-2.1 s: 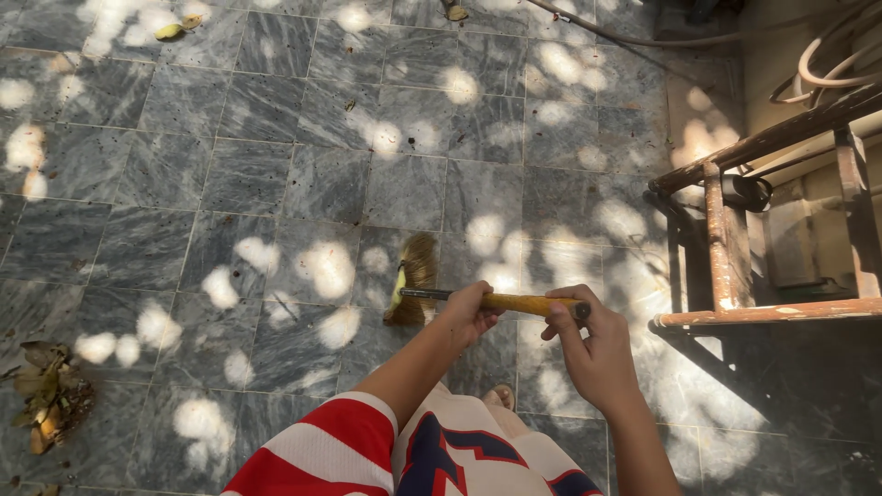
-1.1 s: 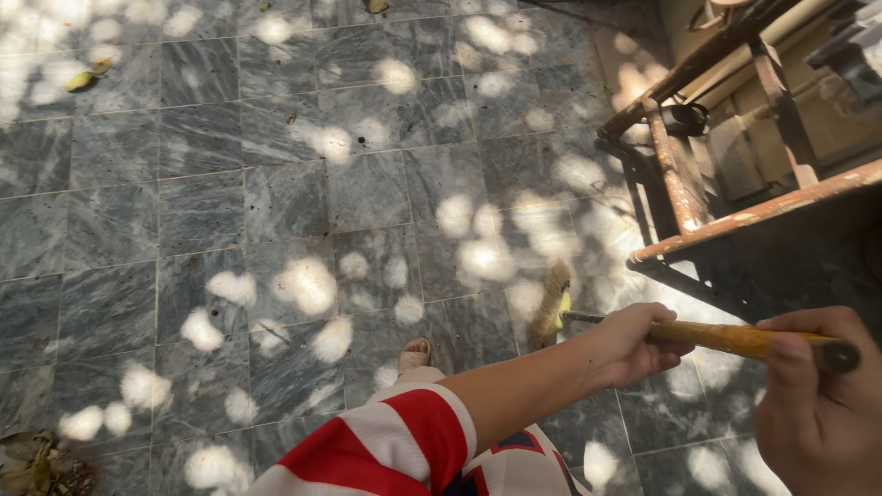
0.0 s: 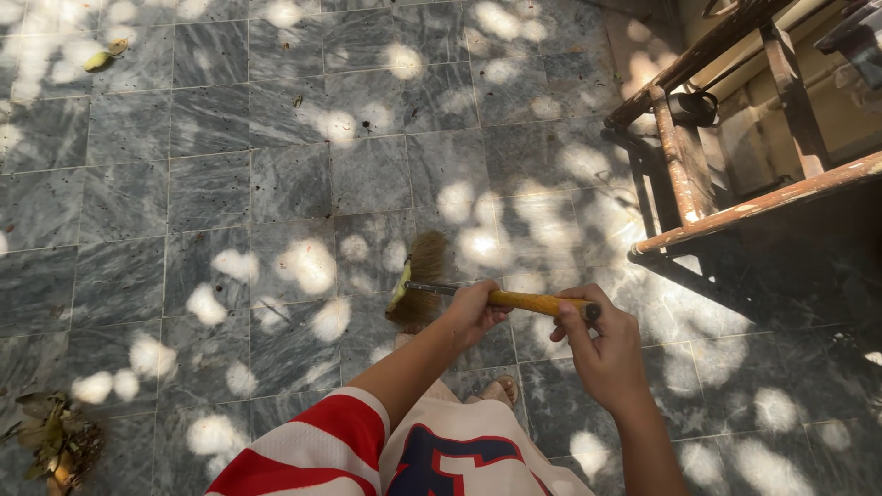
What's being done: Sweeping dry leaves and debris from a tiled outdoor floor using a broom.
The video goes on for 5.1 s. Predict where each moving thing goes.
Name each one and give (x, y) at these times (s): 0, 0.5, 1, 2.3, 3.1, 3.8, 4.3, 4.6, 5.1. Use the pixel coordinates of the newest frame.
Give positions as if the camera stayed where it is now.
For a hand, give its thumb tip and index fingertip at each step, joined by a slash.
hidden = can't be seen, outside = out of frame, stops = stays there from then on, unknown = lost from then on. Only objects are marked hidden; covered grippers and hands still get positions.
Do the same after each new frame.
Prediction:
broom with yellow and black handle: (446, 289) (505, 282) (657, 339) (392, 281) (492, 243) (389, 244) (319, 265) (308, 274) (402, 199)
left hand: (496, 284)/(502, 291) (566, 287)/(532, 293) (713, 353)/(716, 363) (440, 279)/(441, 288) (537, 250)/(541, 258) (431, 244)/(435, 251) (364, 256)/(368, 265) (350, 261)/(355, 271) (446, 184)/(452, 194)
right hand: (563, 302)/(557, 302) (712, 333)/(688, 331) (811, 387)/(817, 388) (491, 303)/(490, 296) (518, 274)/(533, 260) (407, 263)/(418, 251) (363, 255)/(369, 250) (365, 253)/(366, 251) (490, 160)/(488, 151)

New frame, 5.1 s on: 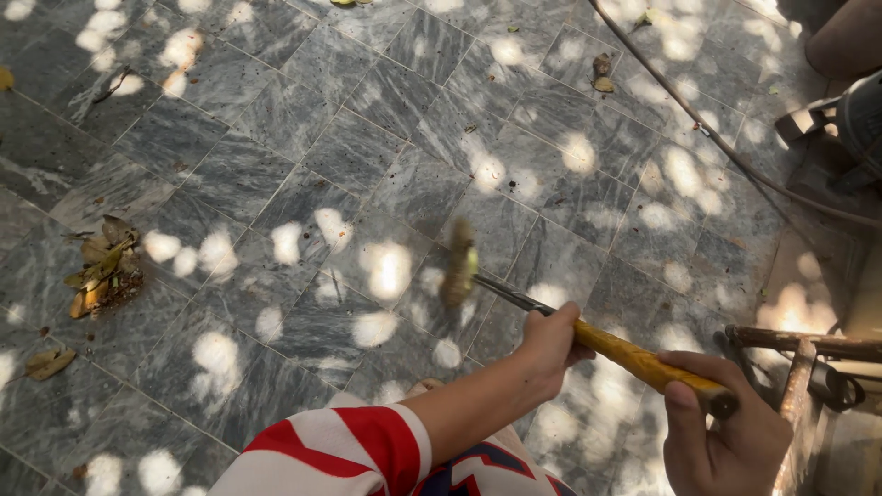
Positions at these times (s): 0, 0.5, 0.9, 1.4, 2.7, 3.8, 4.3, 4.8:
broom with yellow and black handle: (532, 306) (630, 345) (566, 305) (490, 291) (578, 284) (479, 289) (590, 264) (559, 293)
left hand: (574, 308)/(571, 317) (618, 324)/(615, 332) (570, 305)/(567, 310) (501, 288)/(496, 293) (588, 289)/(588, 296) (506, 279)/(474, 289) (621, 255)/(619, 263) (551, 282)/(552, 286)
right hand: (668, 374)/(667, 356) (654, 368)/(669, 354) (628, 346)/(633, 336) (574, 321)/(572, 313) (611, 321)/(628, 311) (618, 291)/(600, 286) (728, 264)/(721, 258) (577, 303)/(591, 293)

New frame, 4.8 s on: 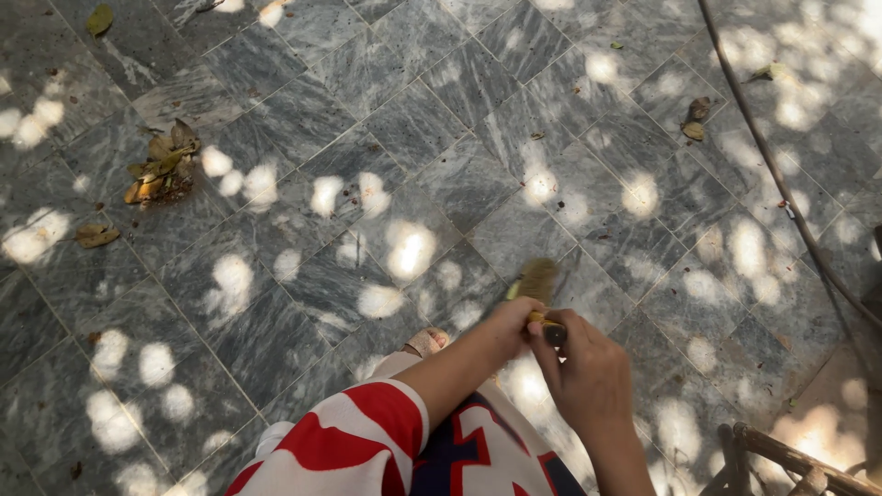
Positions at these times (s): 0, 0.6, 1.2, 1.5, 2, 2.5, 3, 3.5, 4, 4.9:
broom with yellow and black handle: (535, 316) (412, 279) (410, 269) (493, 281) (605, 323) (521, 320) (485, 307) (610, 354) (729, 396) (600, 273)
left hand: (541, 304)/(542, 309) (452, 274)/(451, 282) (464, 271)/(423, 277) (553, 288)/(502, 293) (607, 313)/(613, 319) (516, 299)/(516, 305) (509, 299)/(504, 307) (649, 358)/(584, 350) (735, 404)/(733, 409) (605, 289)/(598, 292)
right hand: (527, 328)/(548, 323) (456, 310)/(465, 302) (551, 300)/(536, 293) (689, 328)/(653, 318) (615, 345)/(632, 339) (541, 355)/(550, 339) (586, 365)/(579, 349) (855, 478)/(798, 442) (824, 488)/(847, 484) (667, 327)/(672, 317)

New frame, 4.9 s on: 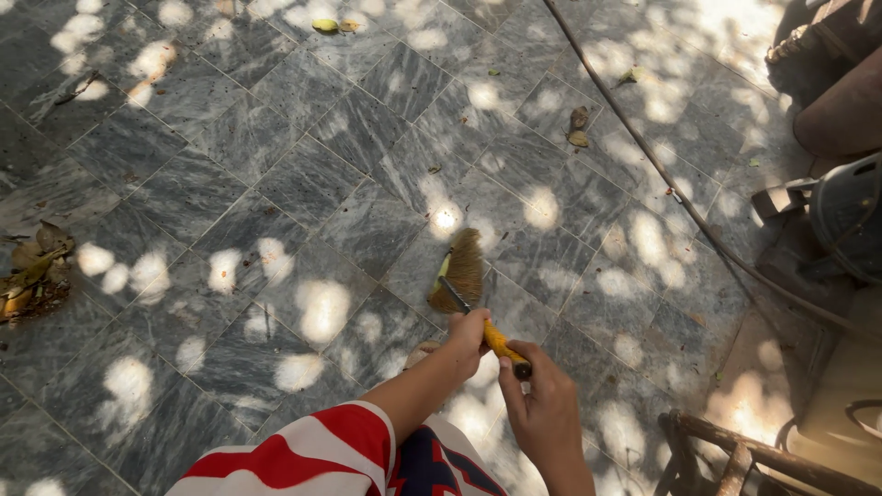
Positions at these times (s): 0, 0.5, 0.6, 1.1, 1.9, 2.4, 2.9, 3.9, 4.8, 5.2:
broom with yellow and black handle: (463, 306) (382, 255) (378, 249) (446, 247) (564, 271) (496, 239) (431, 233) (616, 237) (759, 425) (745, 425)
left hand: (487, 313)/(483, 317) (410, 264)/(408, 270) (404, 257)/(399, 265) (486, 260)/(456, 269) (582, 297)/(577, 300) (508, 263)/(507, 267) (448, 250)/(444, 255) (618, 274)/(617, 279) (739, 459)/(736, 464) (745, 461)/(739, 466)
right hand: (502, 360)/(510, 346) (441, 281)/(439, 275) (445, 271)/(440, 264) (591, 287)/(568, 283) (566, 299)/(585, 286) (530, 258)/(537, 246) (500, 243)/(501, 235) (649, 260)/(660, 258) (740, 434)/(773, 439) (791, 469)/(805, 476)

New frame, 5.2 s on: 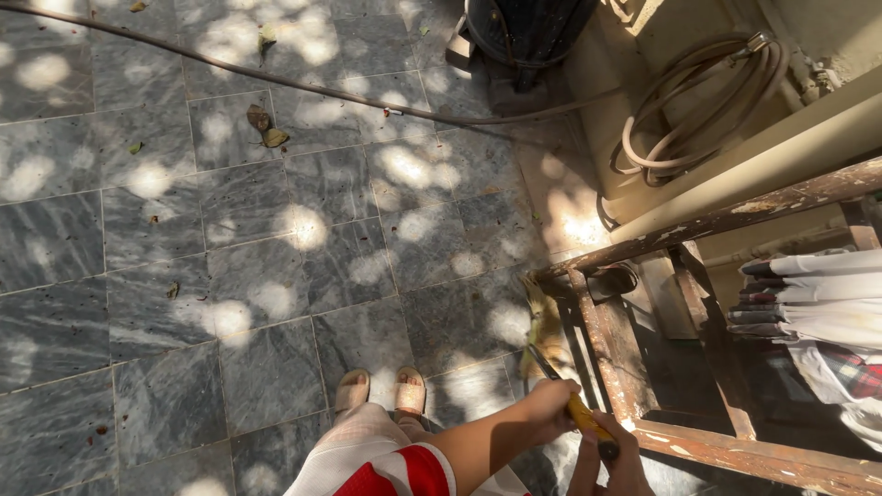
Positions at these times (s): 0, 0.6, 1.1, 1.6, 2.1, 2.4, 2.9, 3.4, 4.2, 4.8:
broom with yellow and black handle: (553, 373) (420, 338) (363, 349) (476, 347) (440, 333) (398, 331) (268, 371) (209, 421) (314, 354) (203, 444)
left hand: (578, 383)/(578, 388) (458, 339)/(457, 345) (413, 343)/(388, 349) (511, 360)/(509, 364) (480, 329)/(476, 336) (442, 318)/(440, 326) (329, 339)/(328, 343) (277, 372)/(265, 387) (363, 338)/(367, 346) (271, 401)/(278, 401)
right hand: (591, 427)/(603, 414) (489, 391)/(487, 375) (486, 388)/(474, 373) (513, 452)/(527, 419) (469, 398)/(474, 377) (436, 380)/(437, 361) (332, 379)/(331, 368) (290, 396)/(282, 386) (305, 423)/(312, 406) (225, 484)/(217, 472)

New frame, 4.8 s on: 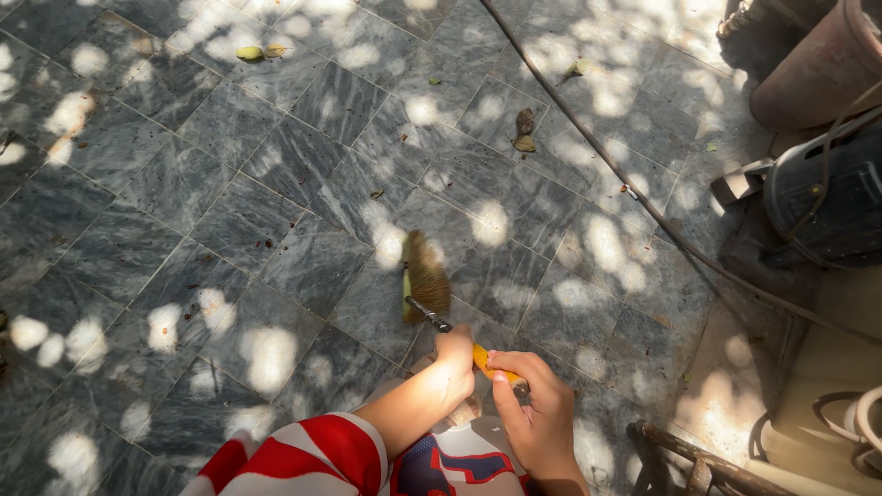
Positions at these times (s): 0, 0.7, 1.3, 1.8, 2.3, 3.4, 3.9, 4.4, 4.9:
broom with yellow and black handle: (441, 325) (361, 348) (493, 327) (647, 380) (806, 442) outside outside outside outside
left hand: (468, 330)/(469, 334) (399, 340)/(400, 344) (512, 335)/(516, 350) (629, 389)/(629, 405) (763, 445)/(760, 465) outside outside outside (855, 429)/(859, 446)
right hand: (497, 375)/(495, 362) (461, 354)/(447, 349) (574, 435)/(561, 402) outside/(693, 482) outside outside outside outside outside

